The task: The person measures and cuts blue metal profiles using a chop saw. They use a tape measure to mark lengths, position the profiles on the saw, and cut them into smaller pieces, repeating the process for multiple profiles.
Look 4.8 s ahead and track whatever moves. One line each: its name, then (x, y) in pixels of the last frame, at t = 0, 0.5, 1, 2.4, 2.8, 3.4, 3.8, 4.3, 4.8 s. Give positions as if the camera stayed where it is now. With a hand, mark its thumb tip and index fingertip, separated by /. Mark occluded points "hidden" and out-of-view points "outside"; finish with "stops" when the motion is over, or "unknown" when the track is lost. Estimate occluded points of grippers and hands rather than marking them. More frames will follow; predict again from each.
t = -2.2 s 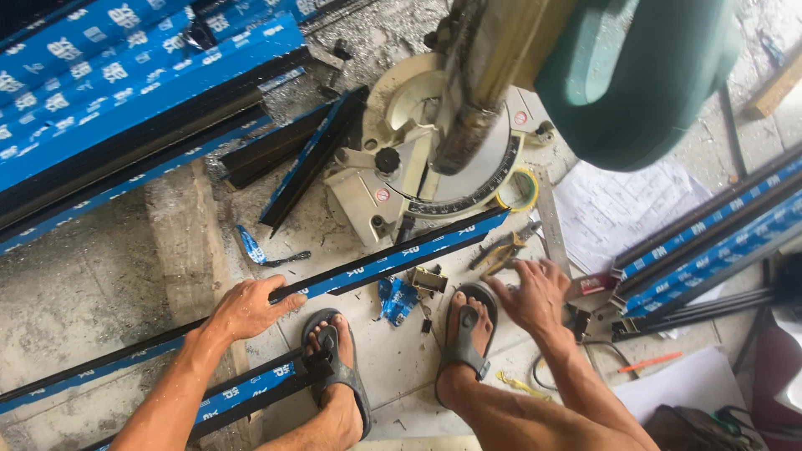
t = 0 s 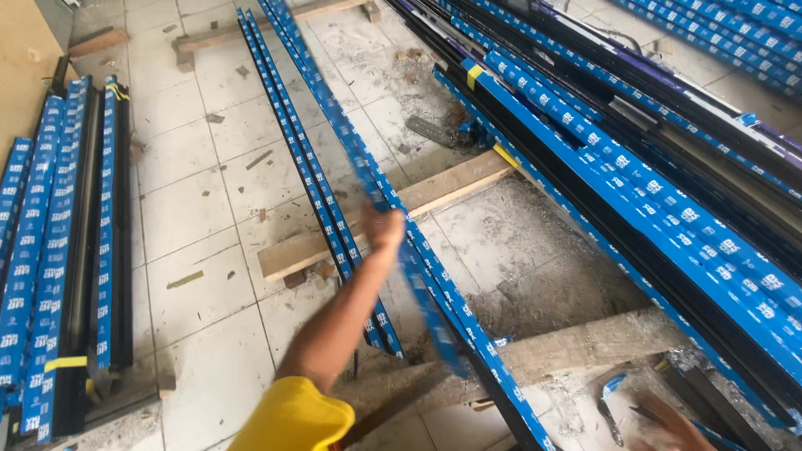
blue metal profile with mitred end: (360, 160) (291, 162) (302, 174) (343, 233) (343, 233) (343, 233) (343, 233) hidden hidden
long blue and black metal profile: (424, 251) (424, 251) (424, 251) (467, 244) (484, 241) (517, 278) (522, 291) (521, 326) (595, 380)
left hand: (402, 220)/(381, 203) (322, 218)/(298, 203) (333, 231)/(312, 224) (429, 294)/(419, 307) (452, 314)/(428, 314) (479, 400)/(482, 356) outside/(486, 434) (537, 382)/(553, 361) outside/(612, 449)

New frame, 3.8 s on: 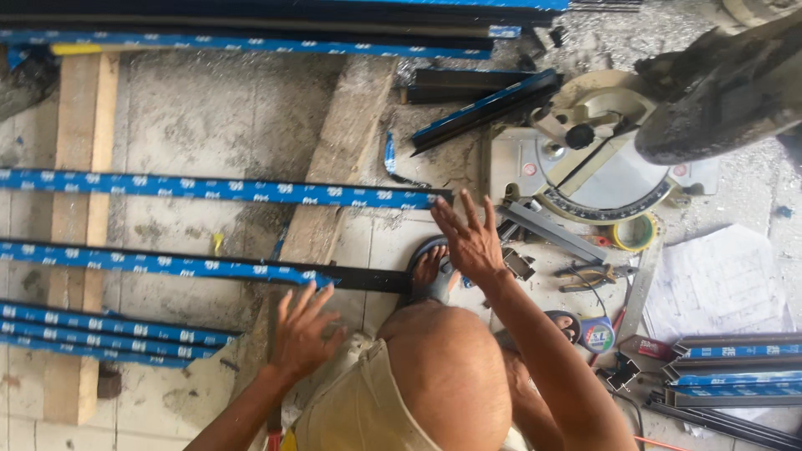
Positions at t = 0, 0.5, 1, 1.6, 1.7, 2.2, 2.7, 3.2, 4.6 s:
long blue and black metal profile: (226, 190) (280, 204) (354, 184) (393, 189) (393, 187) (394, 185) (395, 187) (398, 186) (403, 141)
short black profile offcut: (554, 233) (549, 228) (650, 248) (537, 224) (523, 215) (510, 202) (511, 196) (498, 192) hidden
left hand: (346, 329)/(337, 312) (337, 227)/(330, 197) (434, 195)/(419, 207) (478, 191)/(459, 195) (478, 190)/(461, 197) (475, 204)/(461, 198) (473, 202)/(460, 198) (465, 204)/(438, 212) (473, 168)/(464, 145)
right hand: (454, 245)/(433, 216) (547, 254)/(559, 231) (628, 261)/(648, 263) (528, 225)/(530, 239) (507, 209)/(505, 223) (494, 205)/(487, 224) (510, 219)/(522, 204) (485, 204)/(492, 197) (507, 184)/(516, 178)

